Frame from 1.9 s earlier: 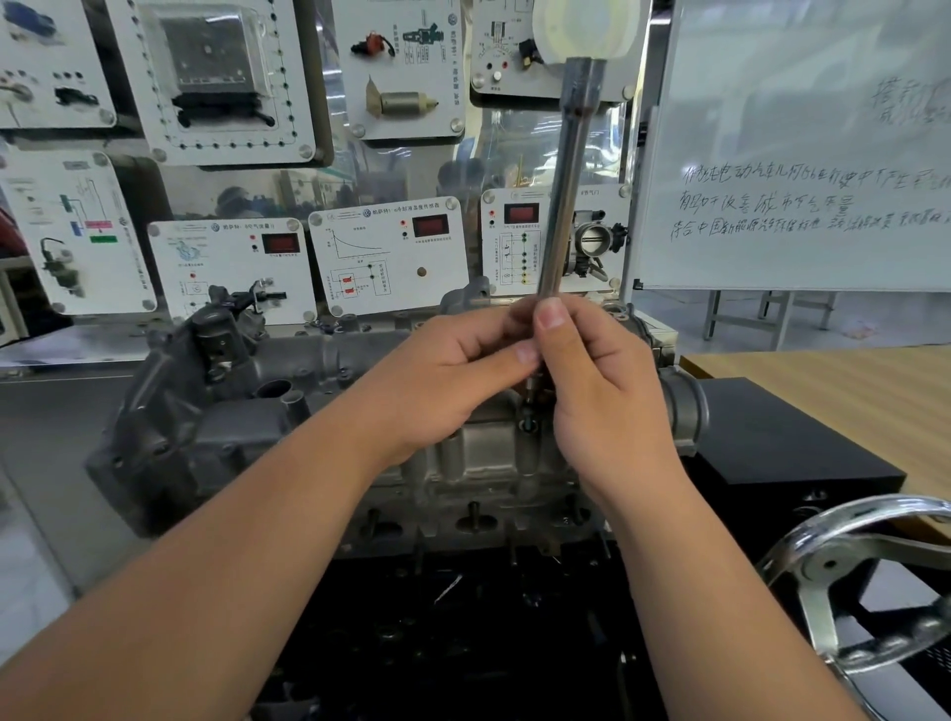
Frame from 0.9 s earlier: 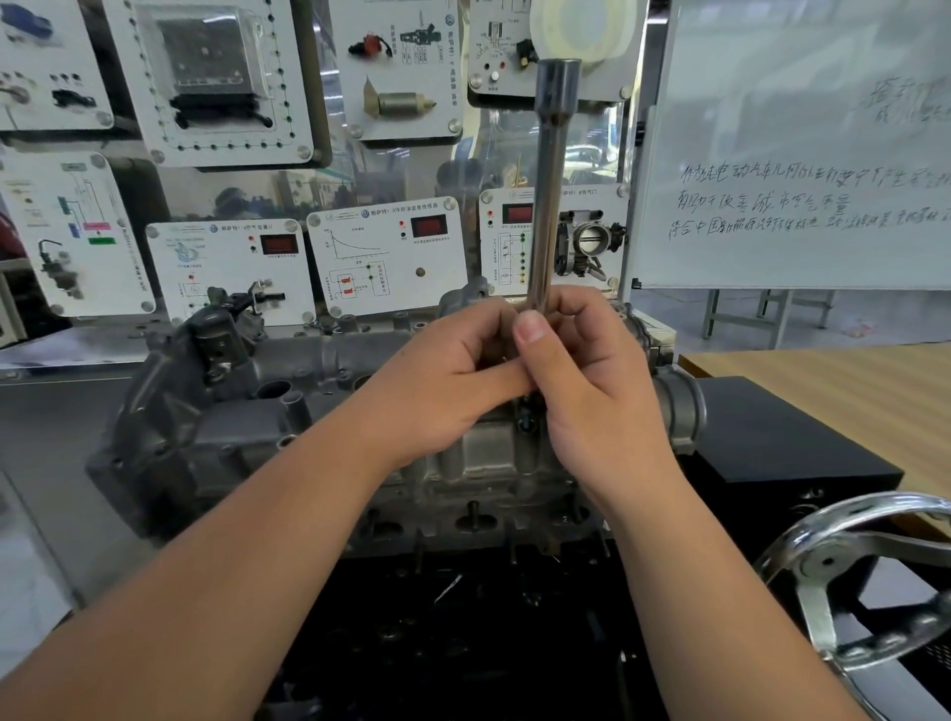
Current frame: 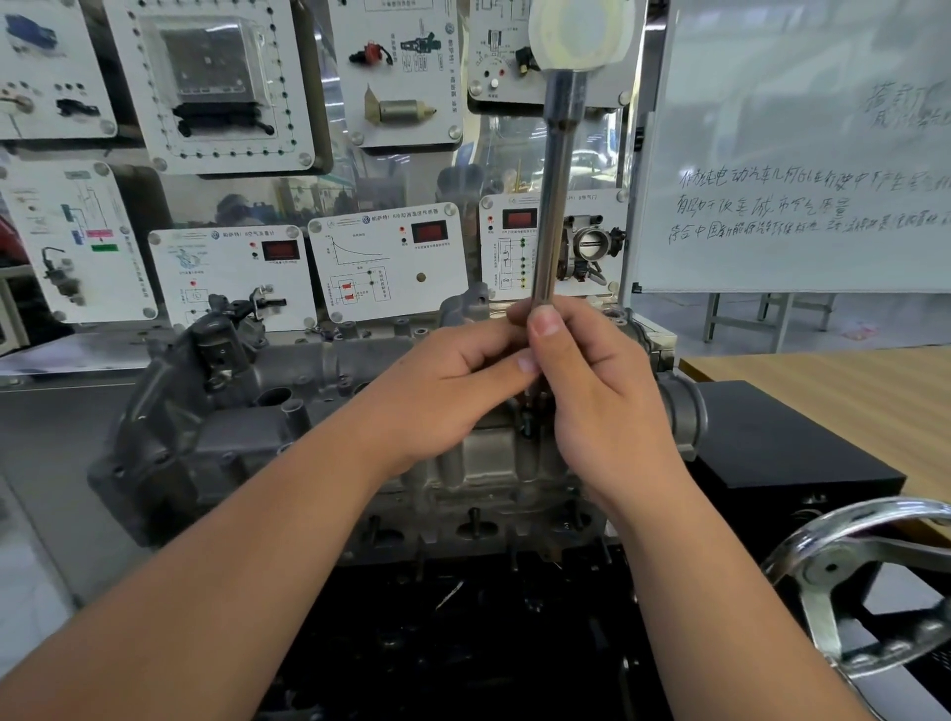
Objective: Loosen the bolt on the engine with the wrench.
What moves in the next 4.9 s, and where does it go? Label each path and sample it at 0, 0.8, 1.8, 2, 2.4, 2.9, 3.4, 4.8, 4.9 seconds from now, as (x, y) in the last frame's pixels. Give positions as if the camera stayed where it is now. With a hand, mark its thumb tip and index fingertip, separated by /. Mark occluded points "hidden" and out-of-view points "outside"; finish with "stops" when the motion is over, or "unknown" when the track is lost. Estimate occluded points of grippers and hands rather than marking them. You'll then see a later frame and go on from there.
left hand: (549, 347)/(570, 351) (530, 350)/(560, 349) (547, 334)/(549, 337) (541, 344)/(553, 320) (530, 336)/(557, 343) (533, 335)/(566, 344) (533, 331)/(572, 337) (552, 336)/(553, 344) (548, 339)/(558, 350)
right hand: (539, 309)/(503, 316) (533, 308)/(492, 316) (547, 283)/(514, 267) (511, 284)/(495, 275) (538, 283)/(490, 288) (545, 285)/(497, 300) (540, 285)/(494, 309) (536, 284)/(512, 290) (541, 282)/(510, 291)

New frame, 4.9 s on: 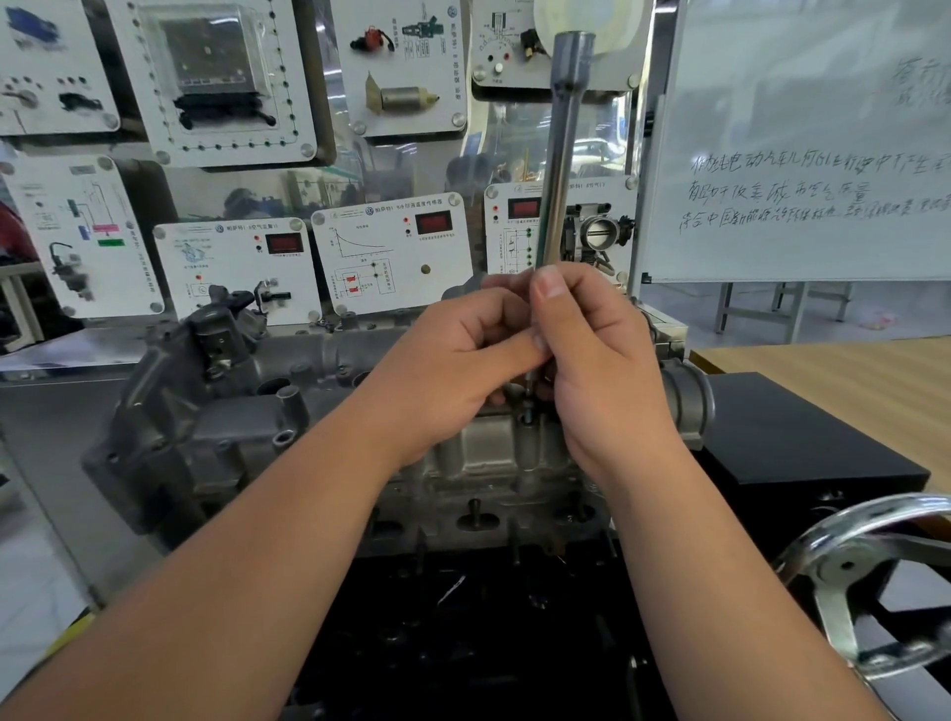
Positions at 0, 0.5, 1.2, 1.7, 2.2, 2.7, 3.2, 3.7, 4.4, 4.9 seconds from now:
left hand: (548, 328)/(559, 341) (551, 325)/(533, 348) (551, 337)/(549, 344) (550, 324)/(530, 347) (548, 309)/(537, 344) (535, 314)/(560, 342) (551, 333)/(565, 345) (547, 338)/(547, 351) (532, 326)/(566, 333) (530, 324)/(558, 332)
right hand: (540, 269)/(507, 278) (537, 276)/(513, 279) (530, 274)/(501, 288) (532, 272)/(505, 274) (534, 269)/(510, 304) (547, 266)/(494, 294) (537, 271)/(500, 299) (533, 274)/(515, 305) (535, 270)/(483, 289) (531, 275)/(481, 284)

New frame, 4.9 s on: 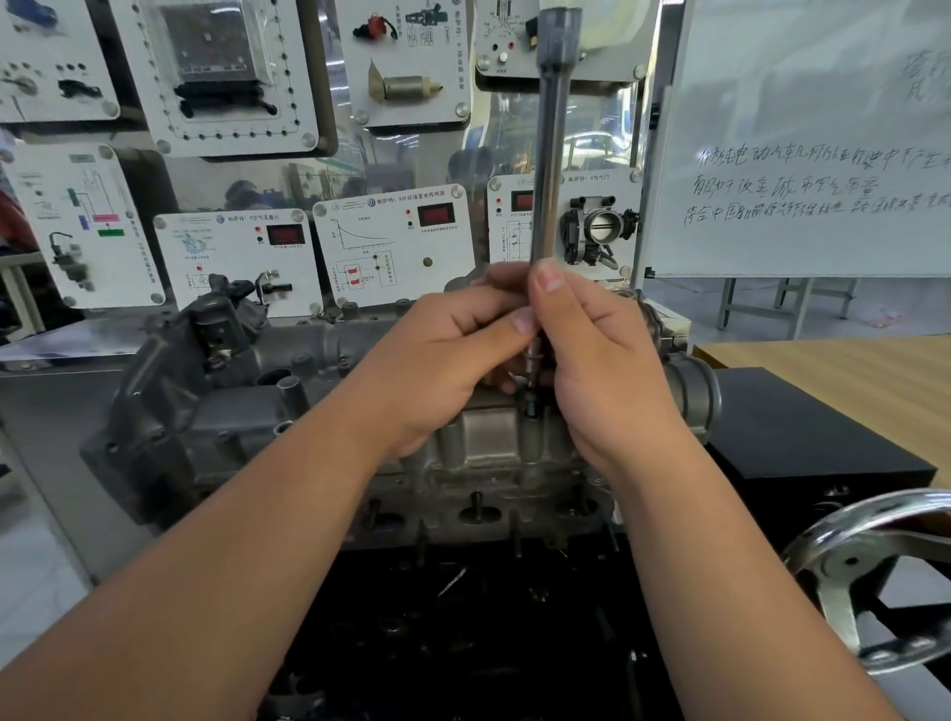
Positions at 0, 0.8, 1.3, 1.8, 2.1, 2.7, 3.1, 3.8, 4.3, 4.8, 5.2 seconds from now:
left hand: (535, 315)/(564, 322) (545, 324)/(544, 331) (552, 334)/(531, 339) (552, 330)/(531, 334) (532, 318)/(564, 326) (541, 315)/(563, 330) (540, 324)/(569, 312) (535, 314)/(570, 328) (537, 321)/(568, 327) (543, 331)/(567, 325) (562, 329)/(549, 325)
right hand: (537, 264)/(486, 273) (537, 264)/(511, 284) (529, 269)/(510, 274) (539, 263)/(508, 265) (550, 256)/(494, 282) (544, 262)/(496, 274) (543, 264)/(491, 298) (538, 263)/(487, 284) (539, 267)/(489, 276) (537, 270)/(492, 280) (535, 270)/(505, 263)

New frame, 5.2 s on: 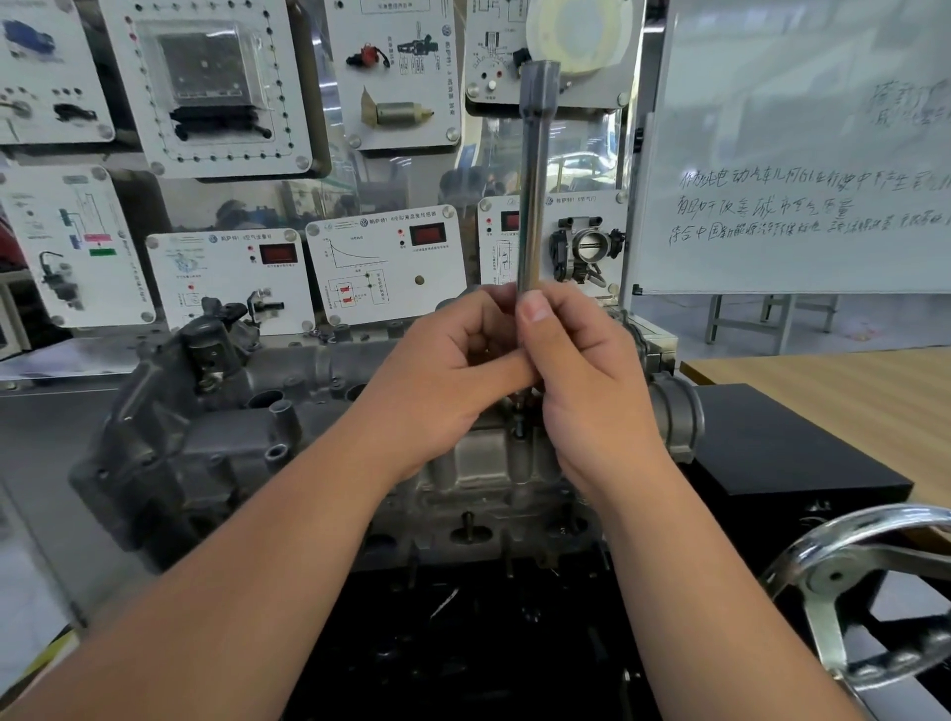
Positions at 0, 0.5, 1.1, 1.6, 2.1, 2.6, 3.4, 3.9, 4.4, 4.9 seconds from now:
chrome socket extension wrench: (529, 241) (538, 241) (542, 240) (539, 238) (541, 237) (536, 238) (530, 237) (530, 236) (587, 240) (516, 241)
left hand: (548, 352)/(536, 348) (551, 351)/(533, 359) (544, 356)/(542, 360) (537, 351)/(536, 352) (544, 356)/(527, 349) (540, 351)/(533, 361) (525, 349)/(548, 352) (536, 351)/(544, 348) (536, 343)/(560, 353) (534, 351)/(532, 352)
right hand: (522, 297)/(493, 290) (521, 296)/(503, 283) (527, 291)/(496, 290) (516, 299)/(495, 300) (517, 298)/(504, 288) (522, 294)/(498, 298) (531, 292)/(489, 301) stops

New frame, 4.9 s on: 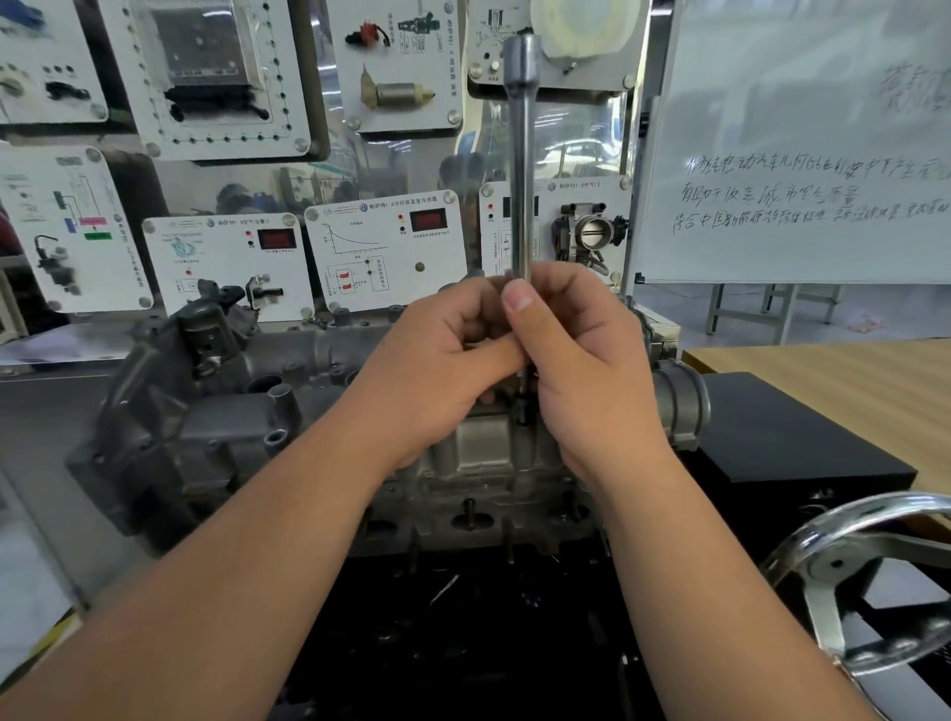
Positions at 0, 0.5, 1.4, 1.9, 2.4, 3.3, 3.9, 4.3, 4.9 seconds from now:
chrome socket extension wrench: (522, 220) (550, 220) (524, 216) (540, 211) (544, 222) (537, 223) (547, 225) (566, 231) (539, 227)
left hand: (539, 335)/(537, 336) (540, 316)/(563, 323) (529, 314)/(569, 327) (537, 314)/(572, 320) (540, 316)/(574, 317) (529, 325)/(574, 315) (536, 326)/(577, 300) (543, 325)/(584, 297) (542, 319)/(577, 303)
right hand: (512, 290)/(499, 288) (527, 269)/(503, 262) (523, 237)/(485, 243) (535, 247)/(495, 244) (531, 267)/(517, 265) (539, 262)/(489, 268) (540, 264)/(495, 264) (541, 267)/(515, 246) (533, 272)/(494, 257)

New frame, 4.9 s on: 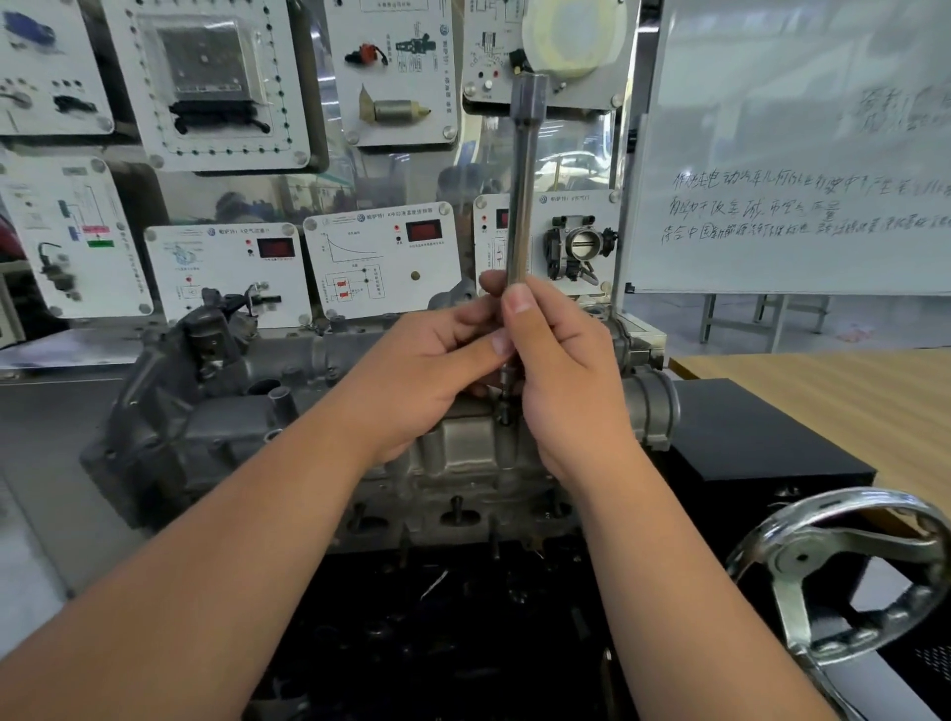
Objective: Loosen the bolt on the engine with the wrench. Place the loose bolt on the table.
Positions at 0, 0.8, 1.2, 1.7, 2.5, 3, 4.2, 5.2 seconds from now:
chrome socket extension wrench: (517, 242) (533, 240) (521, 240) (519, 238) (509, 236) (526, 236) (505, 234) (430, 237)
left hand: (520, 326)/(553, 311) (527, 341)/(525, 339) (508, 327)/(536, 338) (511, 328)/(536, 339) (527, 346)/(520, 329) (532, 335)/(515, 337) (527, 346)/(543, 338) (478, 287)/(484, 317)
right hand: (512, 283)/(477, 269) (505, 285)/(491, 271) (518, 277)/(471, 281) (514, 278)/(473, 286) (497, 288)/(481, 293) (497, 289)/(493, 292) (502, 288)/(467, 298) (491, 414)/(488, 387)

